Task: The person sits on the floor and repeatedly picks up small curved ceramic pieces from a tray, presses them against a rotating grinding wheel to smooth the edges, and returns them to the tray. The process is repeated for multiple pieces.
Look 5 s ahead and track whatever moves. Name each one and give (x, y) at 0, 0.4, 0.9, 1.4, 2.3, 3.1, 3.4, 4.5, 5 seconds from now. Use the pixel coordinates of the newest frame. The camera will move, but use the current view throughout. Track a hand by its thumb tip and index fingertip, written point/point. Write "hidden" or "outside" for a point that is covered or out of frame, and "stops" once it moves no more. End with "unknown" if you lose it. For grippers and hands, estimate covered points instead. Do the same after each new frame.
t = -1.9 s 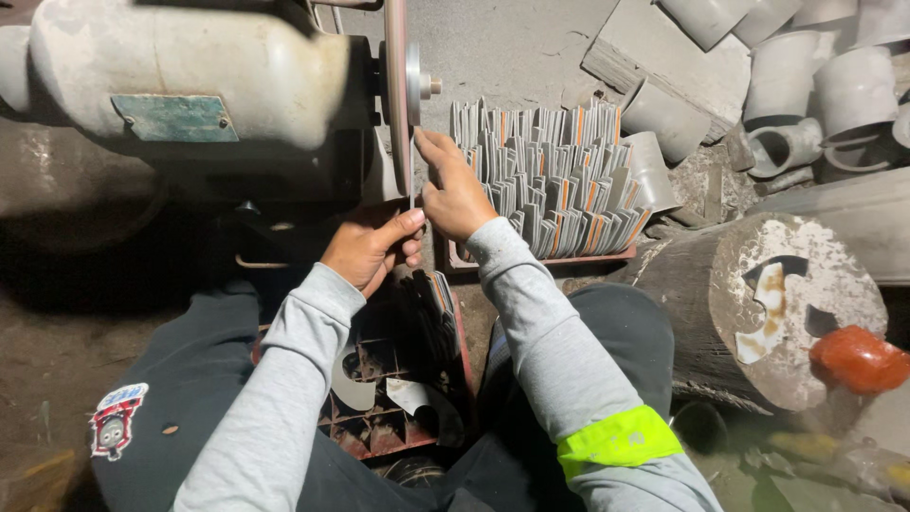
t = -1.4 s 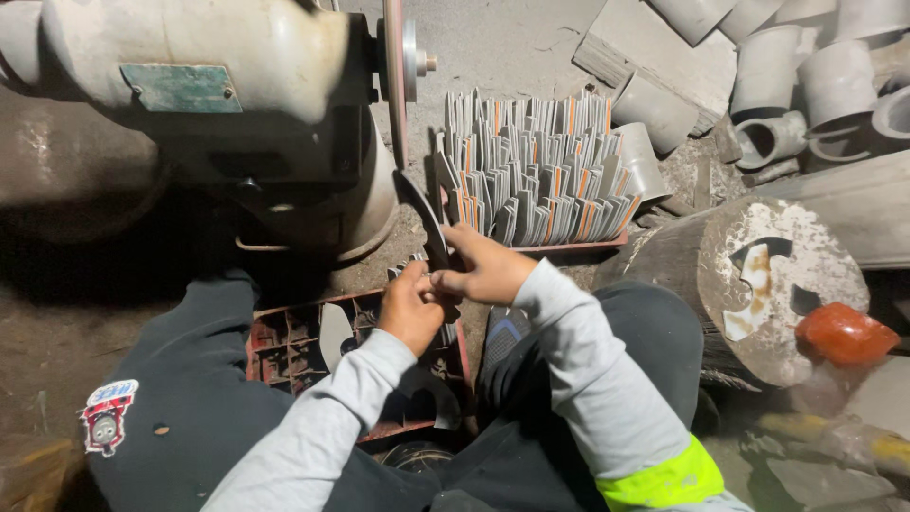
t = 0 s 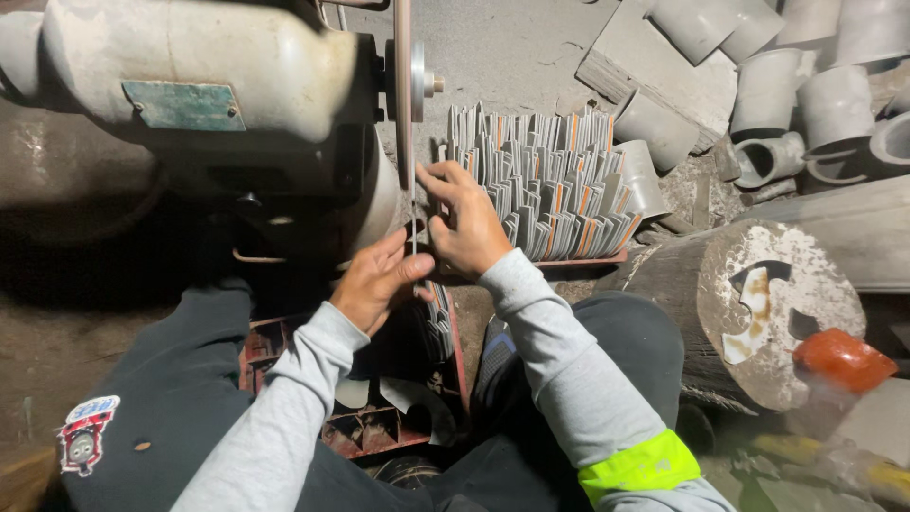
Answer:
dark gray curved flat piece: (414, 220) (423, 234) (459, 212) (412, 186) (416, 214) (414, 186) (431, 230) (437, 227) (415, 175)
left hand: (428, 266)/(432, 229) (435, 305)/(393, 222) (434, 279)/(417, 231) (414, 236)/(410, 207) (426, 270)/(428, 244) (417, 243)/(422, 218) (422, 298)/(416, 257) (423, 301)/(412, 255) (422, 229)/(423, 222)
right hand: (443, 219)/(420, 170) (472, 239)/(451, 210) (463, 193)/(465, 192) (437, 174)/(418, 127) (442, 210)/(421, 169) (433, 178)/(417, 135) (459, 230)/(435, 209) (460, 241)/(433, 216) (439, 192)/(423, 140)

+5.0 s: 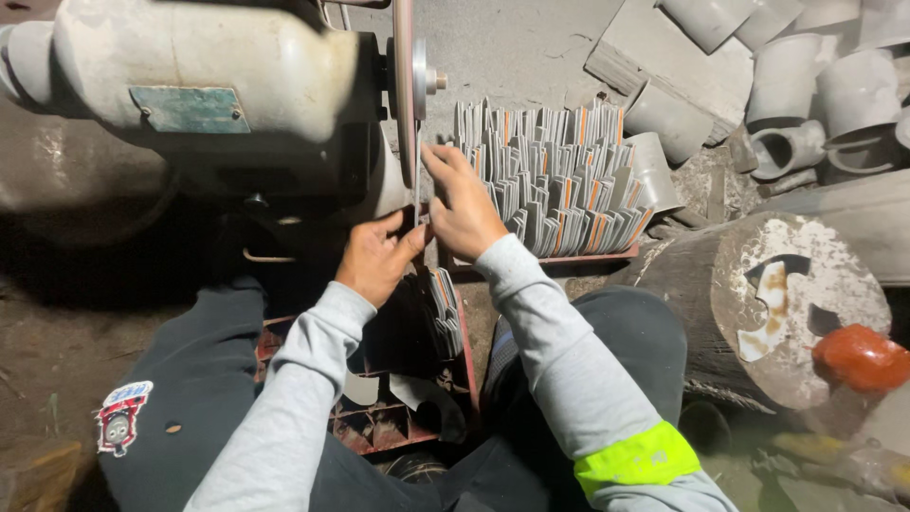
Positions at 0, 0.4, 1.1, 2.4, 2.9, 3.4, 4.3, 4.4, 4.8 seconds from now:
dark gray curved flat piece: (418, 182) (414, 183) (429, 267) (414, 233) (421, 224) (409, 244) (420, 215) (418, 218) (436, 263)
left hand: (425, 236)/(427, 228) (421, 226)/(425, 215) (439, 311)/(412, 251) (418, 294)/(394, 230) (421, 268)/(416, 226) (407, 299)/(392, 236) (421, 247)/(421, 229) (420, 256)/(420, 233) (405, 295)/(411, 230)
right hand: (442, 199)/(425, 147) (435, 189)/(420, 147) (465, 252)/(455, 228) (463, 250)/(439, 215) (438, 220)/(423, 172) (475, 256)/(453, 224) (441, 209)/(423, 160) (448, 208)/(424, 166) (462, 257)/(450, 245)

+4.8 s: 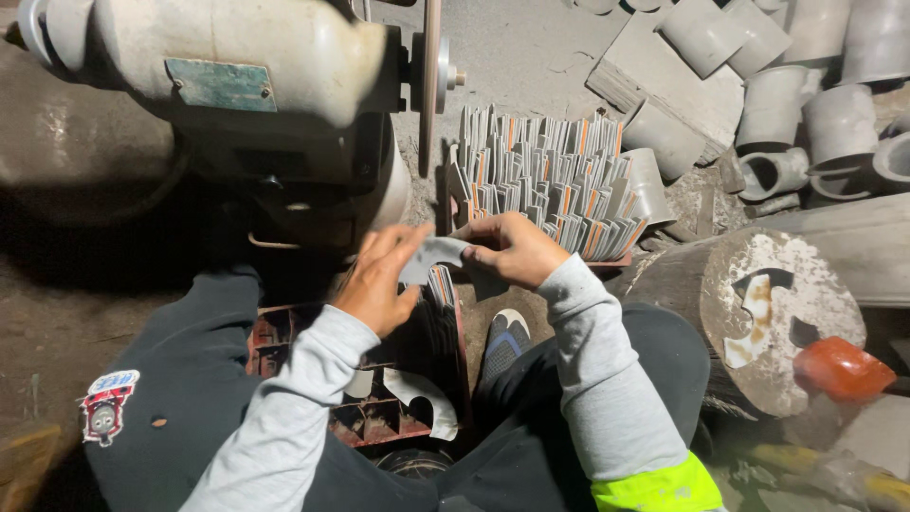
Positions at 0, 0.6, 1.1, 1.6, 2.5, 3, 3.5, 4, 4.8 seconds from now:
dark gray curved flat piece: (444, 255) (448, 176) (430, 178) (422, 239) (433, 215) (430, 209) (436, 276) hidden hidden
left hand: (413, 284)/(423, 220) (444, 244)/(447, 219) (432, 229)/(440, 208) (384, 302)/(387, 256) (432, 275)/(441, 233) (434, 279)/(438, 241) (400, 344)/(413, 289) (389, 329)/(383, 294) (373, 312)/(367, 287)
right hand: (470, 250)/(457, 238) (466, 201)/(452, 157) (452, 191)/(440, 136) (477, 270)/(446, 235) (455, 204)/(440, 156) (457, 206)/(437, 159) (448, 274)/(444, 257) (437, 366)/(435, 354) (405, 352)/(415, 338)

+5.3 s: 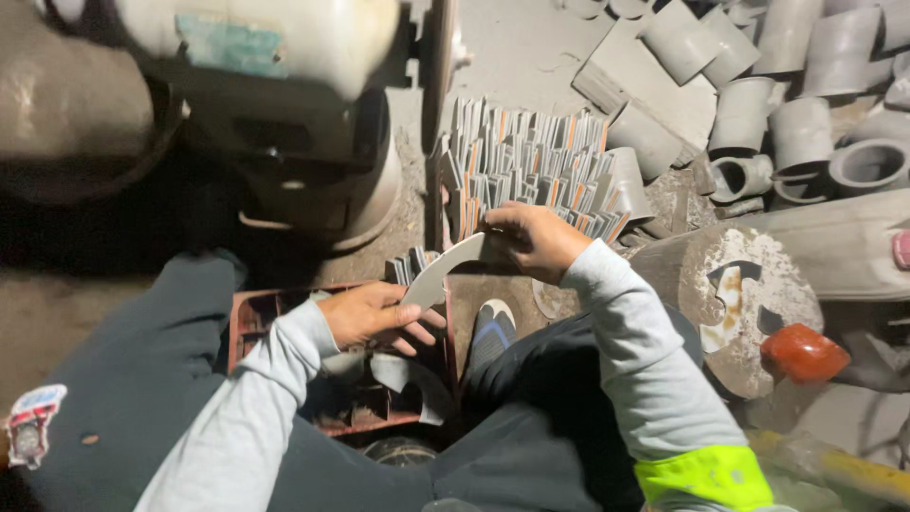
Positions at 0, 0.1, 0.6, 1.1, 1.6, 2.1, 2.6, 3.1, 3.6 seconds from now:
light gray curved flat piece: (444, 265) (453, 256) (440, 159) (441, 185) (441, 170) (438, 168) (455, 205) (440, 166) (443, 171)
left hand: (417, 309)/(437, 311) (429, 305)/(448, 298) (446, 216)/(454, 202) (450, 244)/(451, 217) (440, 235)/(445, 210) (440, 218)/(447, 212) (419, 262)/(413, 206) (440, 226)/(442, 211) (449, 231)/(456, 221)
right hand: (501, 248)/(485, 230) (501, 232)/(484, 215) (458, 156)/(454, 118) (473, 181)/(454, 144) (466, 171)/(451, 137) (460, 156)/(445, 120) (487, 193)/(471, 170) (464, 160)/(449, 119) (462, 172)/(449, 131)

